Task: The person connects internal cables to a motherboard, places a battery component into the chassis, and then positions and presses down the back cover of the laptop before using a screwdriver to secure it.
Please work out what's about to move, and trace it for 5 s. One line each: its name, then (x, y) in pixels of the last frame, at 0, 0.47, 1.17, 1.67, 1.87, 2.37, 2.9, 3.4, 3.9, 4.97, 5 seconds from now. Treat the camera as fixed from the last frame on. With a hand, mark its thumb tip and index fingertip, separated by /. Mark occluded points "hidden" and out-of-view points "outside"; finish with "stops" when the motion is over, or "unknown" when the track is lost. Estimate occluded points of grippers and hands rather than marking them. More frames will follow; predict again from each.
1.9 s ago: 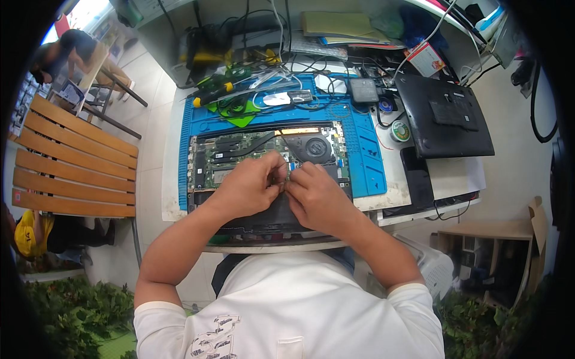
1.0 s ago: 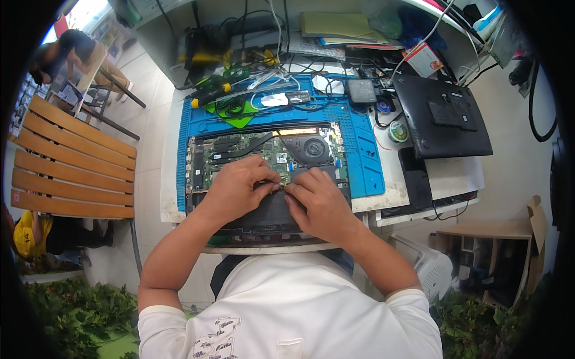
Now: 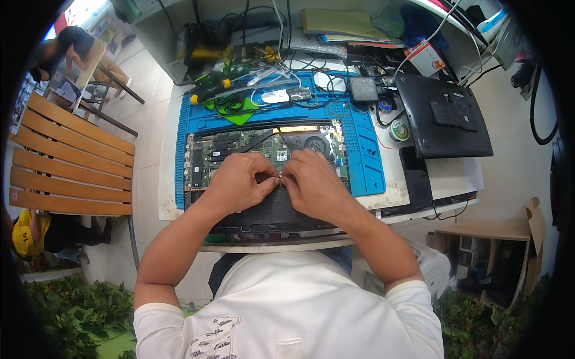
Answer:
left hand: (275, 182)/(273, 175) (275, 186)/(276, 180) (276, 181)/(272, 178) (275, 180)/(269, 179) (275, 180)/(269, 180) (276, 181)/(270, 182) (272, 181)/(268, 178) (272, 194)/(275, 183) (273, 192)/(278, 181) (267, 192)/(274, 184) (267, 192)/(274, 184)
right hand: (288, 180)/(288, 177) (290, 180)/(291, 179) (291, 178)/(291, 177) (293, 195)/(292, 187) (288, 199)/(288, 185) (286, 199)/(288, 182) (287, 197)/(286, 182) (286, 196)/(287, 181) (286, 198)/(287, 182) (292, 197)/(292, 184) (292, 197)/(292, 185)

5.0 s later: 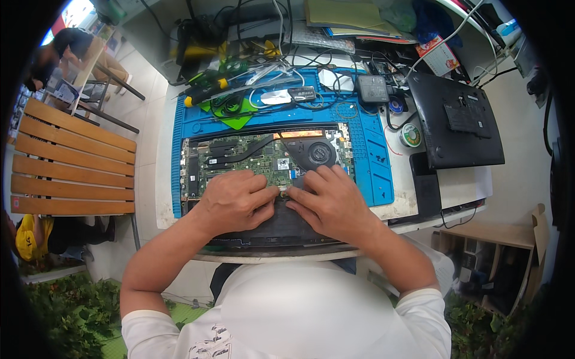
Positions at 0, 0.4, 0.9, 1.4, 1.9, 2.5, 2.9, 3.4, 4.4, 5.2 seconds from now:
left hand: (267, 201)/(274, 193) (268, 202)/(272, 195) (269, 194)/(271, 187) (271, 185)/(268, 178) (273, 184)/(270, 177) (271, 182)/(270, 177) (273, 187)/(264, 186) (273, 193)/(259, 191) (268, 194)/(258, 194) (271, 193)/(263, 192)

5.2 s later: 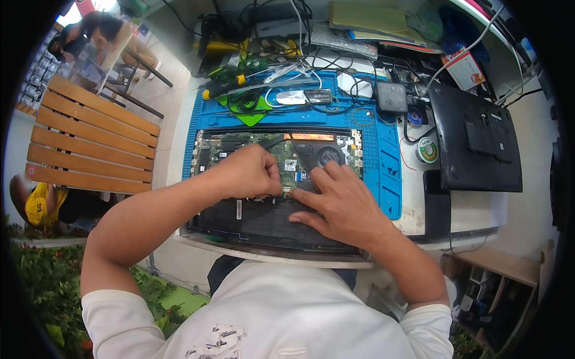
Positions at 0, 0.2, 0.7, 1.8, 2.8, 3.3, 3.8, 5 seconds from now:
left hand: (278, 192)/(269, 191) (280, 192)/(271, 189) (283, 191)/(273, 189) (269, 201)/(277, 193) (271, 205)/(281, 195) (272, 204)/(283, 194) (278, 204)/(284, 196) (275, 189)/(271, 185)
right hand: (296, 220)/(299, 196) (297, 219)/(299, 195) (302, 220)/(307, 201) (294, 222)/(293, 194) (295, 218)/(296, 195) (297, 215)/(300, 195) (303, 216)/(308, 200) (297, 188)/(302, 188)

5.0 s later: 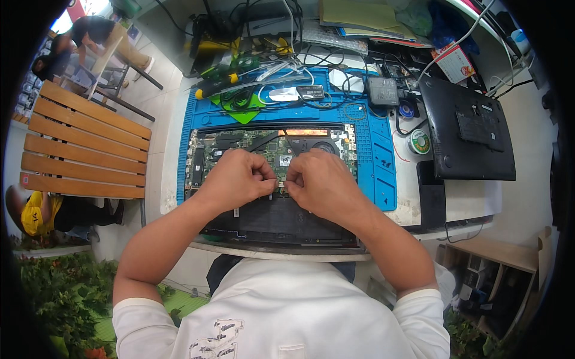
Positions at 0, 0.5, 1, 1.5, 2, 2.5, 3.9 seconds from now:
left hand: (270, 186)/(266, 183) (272, 186)/(267, 183) (271, 186)/(269, 181) (273, 189)/(274, 181) (273, 191)/(275, 182) (266, 184)/(270, 177) (271, 203)/(282, 191)
right hand: (292, 184)/(297, 184) (292, 184)/(296, 184) (291, 184)/(295, 183) (290, 189)/(293, 184) (299, 188)/(308, 188) (304, 188)/(303, 184) (319, 198)/(304, 189)

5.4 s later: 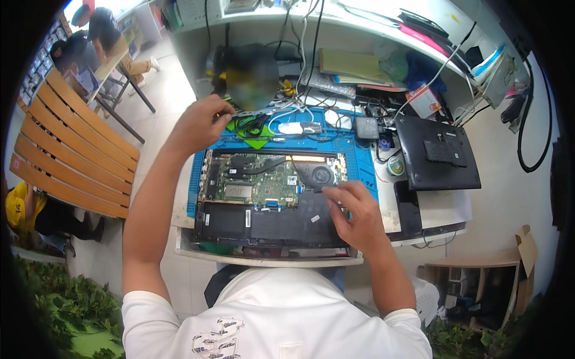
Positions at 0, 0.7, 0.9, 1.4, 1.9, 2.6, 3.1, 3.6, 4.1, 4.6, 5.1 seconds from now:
long silver metal bracket: (256, 112) (249, 209) (250, 207) (255, 206) (254, 200) (254, 202) (255, 202) (254, 202) (252, 202) (249, 202) (245, 202)
left hand: (228, 119)/(230, 116) (222, 215)/(225, 204) (223, 215)/(227, 205) (229, 212)/(232, 205) (221, 207)/(225, 198) (220, 207)/(225, 199) (220, 207)/(225, 200) (218, 206)/(226, 198) (216, 208)/(224, 200) (213, 206)/(219, 187) (188, 211)/(198, 201)
right hand: (331, 204)/(328, 189) (295, 215)/(295, 208) (297, 212)/(298, 207) (303, 213)/(307, 212) (322, 197)/(318, 192) (317, 203)/(314, 197) (312, 211)/(303, 203) (308, 218)/(299, 209) (307, 220)/(300, 210) (313, 221)/(301, 207) (313, 222)/(301, 207)

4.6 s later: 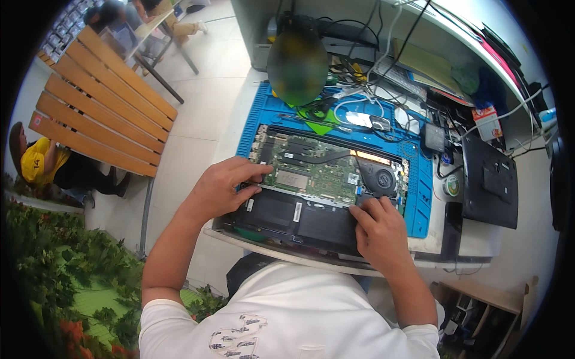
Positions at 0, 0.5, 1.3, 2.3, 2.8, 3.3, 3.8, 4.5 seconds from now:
yellow and black screwdriver: (300, 91) (300, 91) (300, 91) (300, 91) (300, 91) (293, 90) (265, 30) (427, 168)
left hand: (257, 190)/(268, 171) (226, 191)/(240, 181) (299, 223)/(304, 200) (288, 204)/(297, 197) (331, 59)/(331, 55) (281, 98)/(283, 86) (249, 24)/(255, 14) (430, 169)/(429, 117)
right hand: (361, 226)/(354, 209) (362, 227)/(354, 209) (358, 228)/(351, 209) (284, 248)/(301, 201) (291, 245)/(306, 201) (290, 246)/(304, 200) (281, 242)/(294, 198) (281, 243)/(290, 204)

